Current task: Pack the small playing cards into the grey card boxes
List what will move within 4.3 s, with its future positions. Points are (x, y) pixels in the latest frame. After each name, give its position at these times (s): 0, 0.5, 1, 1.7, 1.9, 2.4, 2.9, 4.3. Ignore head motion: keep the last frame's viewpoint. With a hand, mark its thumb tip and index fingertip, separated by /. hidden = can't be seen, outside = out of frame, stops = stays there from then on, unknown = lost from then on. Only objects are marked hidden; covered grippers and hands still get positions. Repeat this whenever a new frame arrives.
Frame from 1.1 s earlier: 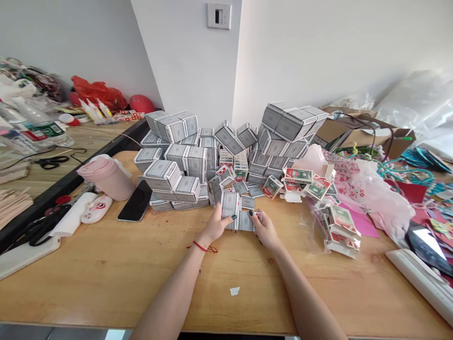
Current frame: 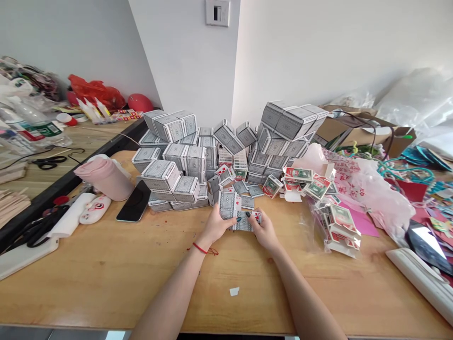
right hand: (249, 215)/(251, 218) (256, 211)/(254, 220) (254, 213)/(252, 222) (252, 214)/(252, 228) (255, 211)/(249, 222) (252, 213)/(250, 202) (254, 207)/(241, 202) (254, 210)/(243, 208)

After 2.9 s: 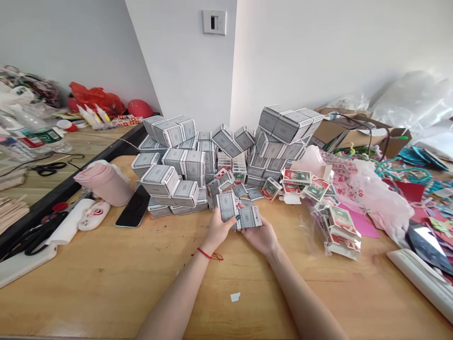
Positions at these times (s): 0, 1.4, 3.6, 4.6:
grey folded playing-card box piece: (239, 212) (236, 215) (237, 196) (244, 217)
left hand: (237, 216)/(231, 203) (239, 220)/(230, 204) (257, 205)/(260, 191) (235, 211)/(242, 211)
right hand: (253, 210)/(240, 205) (254, 213)/(243, 212) (260, 209)/(253, 213) (263, 207)/(255, 207)

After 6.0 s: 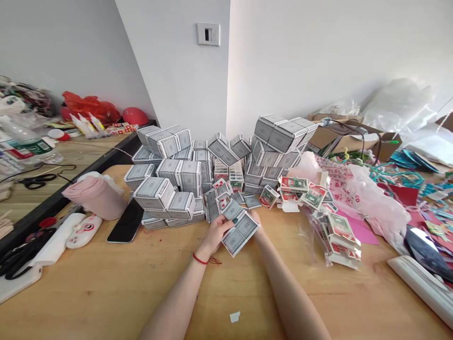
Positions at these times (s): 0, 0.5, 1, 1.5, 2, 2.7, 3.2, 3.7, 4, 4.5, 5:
grey folded playing-card box piece: (239, 230) (234, 220) (234, 220) (232, 217) (232, 218) (233, 222) (233, 226) (234, 229) stops
red hearts playing card: hidden (249, 223) (264, 214) (261, 215) (259, 217) (256, 219) (257, 223) (258, 228) stops
left hand: (237, 222)/(237, 218) (231, 216)/(231, 215) (232, 217)/(227, 209) (229, 216)/(224, 208) (229, 216)/(224, 208) (229, 219)/(217, 207) (229, 221)/(220, 206) (230, 223)/(224, 211) (230, 224)/(225, 212) (233, 225)/(225, 213) (234, 225)/(227, 213)

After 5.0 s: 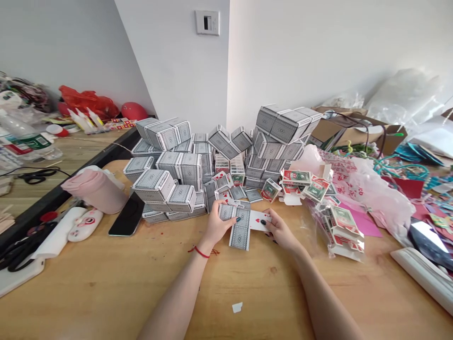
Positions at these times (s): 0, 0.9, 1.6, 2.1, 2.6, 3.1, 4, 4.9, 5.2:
grey folded playing-card box piece: (236, 224) (241, 226) (241, 225) (241, 225) (243, 226) stops
left hand: (235, 218)/(227, 206) (240, 221)/(232, 207) (238, 219)/(231, 206) (240, 219)/(231, 206) (241, 220)/(233, 207) (242, 221)/(234, 208) (240, 221)/(232, 207) (240, 218)/(232, 207) (245, 222)/(235, 208)
right hand: (263, 222)/(263, 221) (258, 221)/(257, 220) (259, 219)/(255, 214) (260, 216)/(259, 226) (257, 217)/(258, 230) (257, 217)/(259, 232) (257, 219)/(260, 227) (263, 222)/(259, 229) (258, 225)/(250, 228)

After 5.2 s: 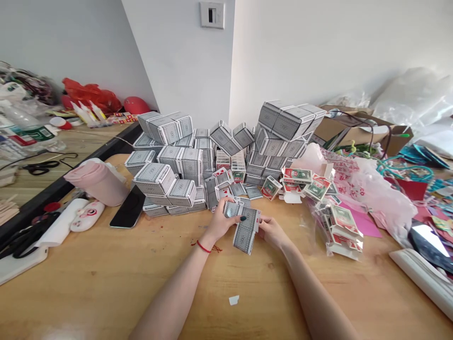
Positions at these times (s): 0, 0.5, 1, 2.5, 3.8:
grey folded playing-card box piece: (243, 224) (242, 224) (245, 227) (251, 225) (249, 243)
left hand: (244, 218)/(235, 204) (241, 217)/(232, 204) (244, 218)/(237, 205) (241, 216)/(236, 207) (241, 221)/(246, 220)
right hand: (257, 222)/(249, 224) (253, 219)/(251, 227) (255, 218)/(253, 221) (257, 217)/(255, 222) (237, 207)/(235, 199)

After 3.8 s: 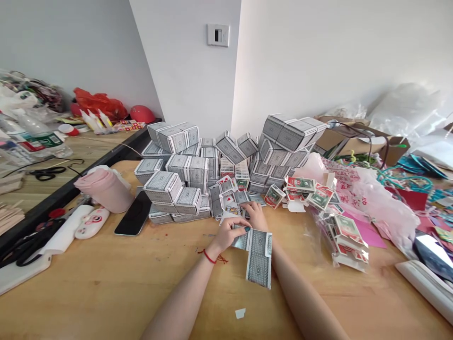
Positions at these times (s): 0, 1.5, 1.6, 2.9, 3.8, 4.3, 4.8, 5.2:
grey folded playing-card box piece: (256, 252) (245, 218) (245, 219) (231, 206) (231, 206) (234, 207) (236, 209) (238, 209)
red hearts playing card: hidden (265, 219) (265, 222) (255, 222) (255, 224) (251, 230) (251, 235) (253, 240)
left hand: (247, 230)/(252, 228) (234, 213)/(233, 209) (236, 215)/(233, 206) (234, 210)/(229, 221) (233, 210)/(228, 221) (236, 213)/(231, 223) (239, 216)/(234, 223) (240, 217)/(233, 225)
right hand: (241, 214)/(239, 206) (264, 225)/(261, 224) (261, 228)/(259, 226) (257, 222)/(256, 225) (256, 223)/(255, 227) (252, 232)/(252, 234) (250, 237)/(253, 241) (252, 241)/(256, 246)

